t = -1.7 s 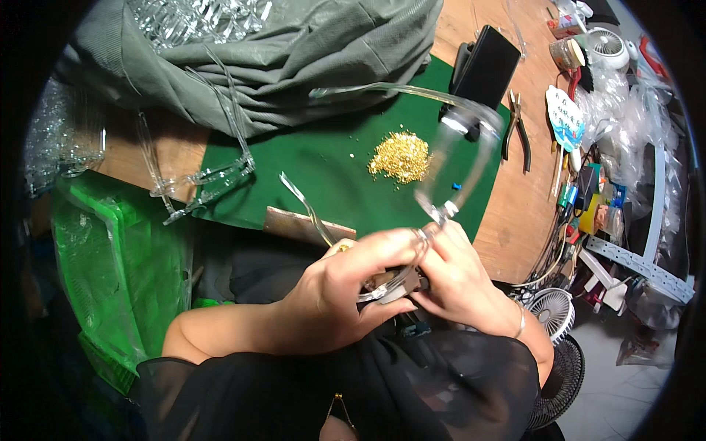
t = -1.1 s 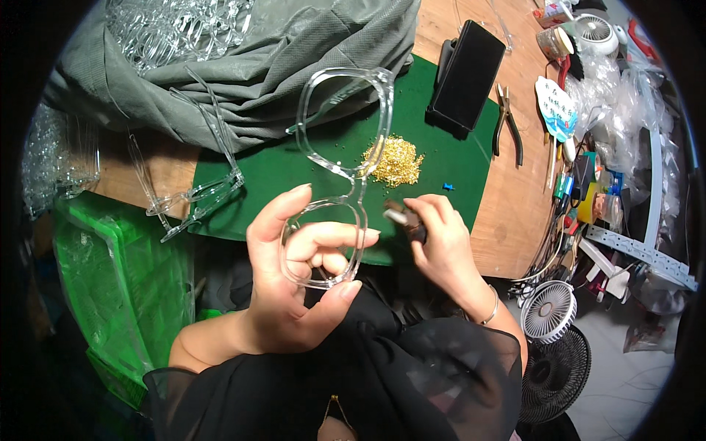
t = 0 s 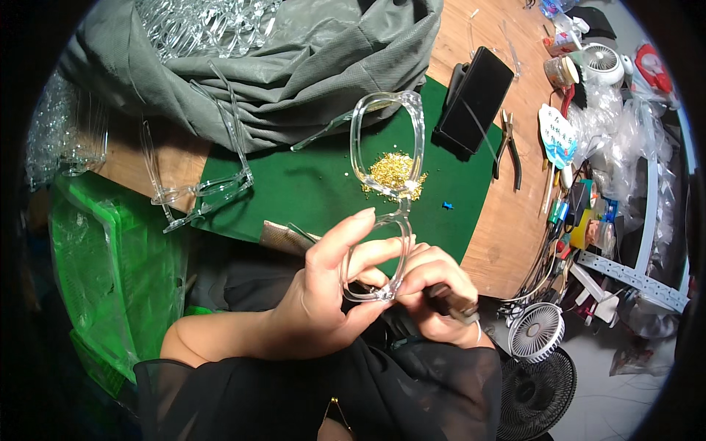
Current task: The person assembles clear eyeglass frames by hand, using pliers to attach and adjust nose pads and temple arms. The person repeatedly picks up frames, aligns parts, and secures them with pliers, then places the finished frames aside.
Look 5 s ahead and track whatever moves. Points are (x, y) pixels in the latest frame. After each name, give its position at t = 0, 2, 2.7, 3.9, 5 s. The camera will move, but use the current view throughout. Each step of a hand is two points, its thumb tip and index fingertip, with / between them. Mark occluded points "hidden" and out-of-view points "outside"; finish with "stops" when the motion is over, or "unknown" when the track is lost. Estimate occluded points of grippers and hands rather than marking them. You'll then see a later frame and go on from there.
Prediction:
clear eyeglass frame: (402, 204) (409, 216) (413, 220) (404, 213) (407, 216)
rusty wide-jaw pliers: (448, 299) (438, 332) (430, 322) (443, 325) (447, 312)
left hand: (385, 297)/(361, 208) (377, 306)/(365, 222) (380, 309)/(368, 225) (383, 314)/(365, 218) (380, 314)/(369, 219)
right hand: (392, 287)/(405, 284) (379, 313)/(388, 299) (379, 312)/(389, 302) (379, 318)/(391, 303) (382, 318)/(393, 303)

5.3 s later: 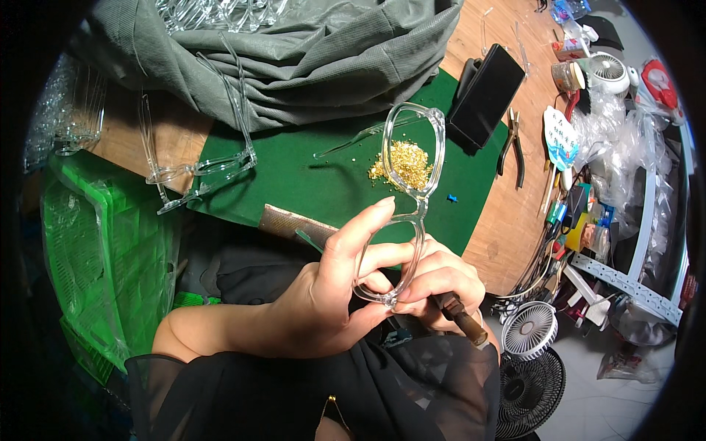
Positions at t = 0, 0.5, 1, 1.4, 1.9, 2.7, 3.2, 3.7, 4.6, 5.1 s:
clear eyeglass frame: (420, 205) (419, 203) (418, 205) (417, 204) (418, 205) (424, 210) (425, 214) (425, 218) (416, 203) (404, 163)
rusty wide-jaw pliers: (453, 309) (448, 316) (445, 309) (448, 318) (450, 316) (466, 310) (412, 299) (405, 299) (410, 300) (418, 234)
left hand: (386, 307)/(385, 206) (387, 306)/(377, 196) (385, 307)/(378, 203) (387, 306)/(375, 197) (385, 307)/(377, 199) (383, 312)/(379, 201) (393, 316)/(388, 207) (384, 311)/(389, 208) (388, 310)/(384, 192) (397, 293)/(356, 143)
right hand: (389, 306)/(404, 296) (390, 305)/(400, 293) (388, 303)/(401, 295) (391, 309)/(398, 295) (391, 309)/(398, 295) (409, 308)/(420, 279) (397, 313)/(403, 291) (389, 314)/(401, 295) (384, 325)/(400, 307) (397, 250)/(402, 223)

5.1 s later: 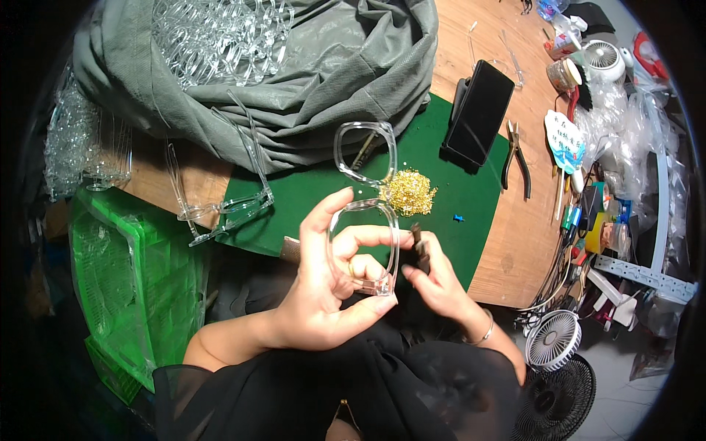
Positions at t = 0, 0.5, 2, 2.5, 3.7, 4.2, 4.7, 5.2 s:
clear eyeglass frame: (383, 193) (316, 218) (342, 277) (287, 187) (374, 297) (391, 325) (390, 331) (391, 337)
rusty wide-jaw pliers: (421, 254) (423, 311) (385, 311) (418, 288) (403, 217) (460, 317) (468, 313) (470, 311)
left hand: (390, 308)/(340, 182) (372, 288)/(324, 230) (372, 296)/(369, 250) (353, 280)/(281, 197) (363, 286)/(382, 288) (389, 339)/(409, 289) (385, 344)/(406, 294) (380, 352)/(408, 298)
right hand: (404, 270)/(405, 245) (404, 332)/(395, 339) (371, 331)/(364, 350) (397, 306)/(386, 295) (401, 228)/(408, 216) (404, 296)/(421, 285) (402, 305)/(418, 291) (407, 306)/(423, 294)

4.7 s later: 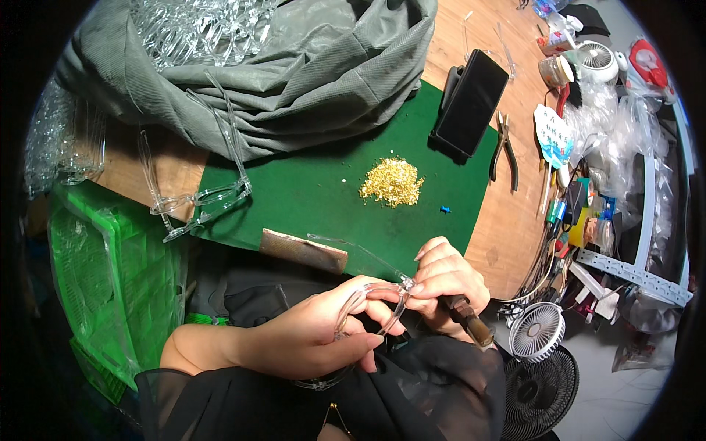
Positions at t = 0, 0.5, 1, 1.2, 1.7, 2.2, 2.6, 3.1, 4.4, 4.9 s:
rusty wide-jaw pliers: (463, 313) (465, 310) (461, 323) (460, 309) (453, 330) (464, 330) (464, 325) (420, 321) (419, 309) (412, 304)
left hand: (377, 345)/(397, 291) (371, 352)/(399, 295) (370, 355)/(400, 296) (371, 353)/(398, 293) (373, 352)/(400, 296) (372, 355)/(400, 299) (371, 354)/(398, 300) (372, 344)/(396, 303) (371, 335)/(382, 297) (375, 330)/(388, 294)
right hand: (394, 304)/(412, 289) (400, 305)/(417, 292) (399, 306)/(416, 296) (398, 303)/(416, 291) (401, 307)/(415, 295) (398, 312)/(413, 300) (403, 316)/(419, 295) (402, 336)/(397, 334) (402, 328)/(402, 322) (387, 315)/(393, 311)

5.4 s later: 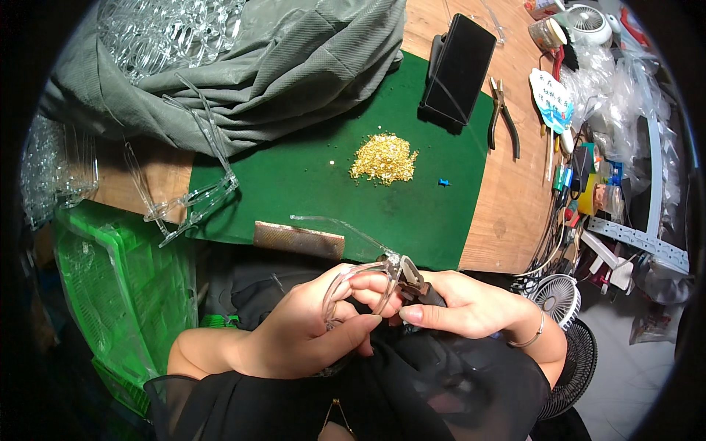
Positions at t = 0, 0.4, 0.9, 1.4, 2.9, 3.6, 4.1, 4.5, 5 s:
clear eyeglass frame: (375, 313) (357, 306) (363, 323) (350, 305) (375, 312) (377, 323) (375, 323) (375, 325) (376, 319)
rusty wide-jaw pliers: (418, 292) (415, 283) (415, 291) (410, 269) (448, 295) (461, 306) (460, 296) (461, 275) (453, 277)
left hand: (372, 325)/(383, 283) (367, 326)/(382, 288) (362, 315)/(391, 294) (354, 319)/(370, 275) (373, 324)/(388, 271) (373, 336)/(391, 288) (367, 341)/(385, 290) (368, 342)/(389, 295) (371, 334)/(387, 287)
right hand: (403, 314)/(393, 309) (411, 287)/(410, 265) (412, 282)/(416, 268) (415, 276)/(409, 251) (390, 270)/(405, 263) (385, 294)/(399, 277) (387, 296)/(396, 274) (392, 284)/(400, 273) (388, 276)/(395, 265)

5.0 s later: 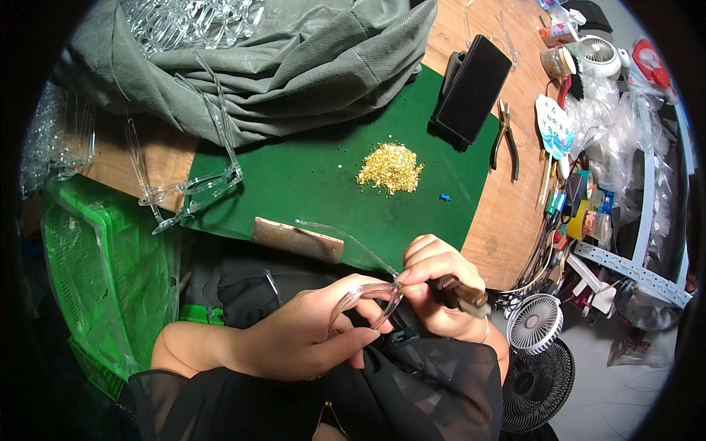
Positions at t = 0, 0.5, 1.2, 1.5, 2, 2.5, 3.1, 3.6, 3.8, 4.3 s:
clear eyeglass frame: (376, 326) (371, 327) (372, 322) (373, 322) (352, 313) (363, 312) (378, 326) (380, 330) (378, 329) (371, 330)
rusty wide-jaw pliers: (456, 291) (431, 289) (411, 307) (410, 307) (436, 219) (396, 198) (455, 317) (467, 313) (465, 309) (462, 297)
left hand: (371, 341)/(389, 296) (362, 345)/(387, 299) (369, 333)/(382, 299) (369, 333)/(386, 298) (348, 327)/(360, 273) (361, 326)/(373, 271) (373, 340)/(388, 286) (373, 345)/(392, 296) (373, 344)/(390, 296) (364, 349)/(388, 298)
right hand: (392, 285)/(402, 276) (411, 306)/(398, 304) (387, 323)/(392, 320) (390, 327)/(389, 323) (417, 231)/(423, 219) (393, 206)/(398, 196) (390, 290)/(407, 283) (395, 302)/(410, 289) (391, 304)/(408, 288) (407, 301)/(418, 272)

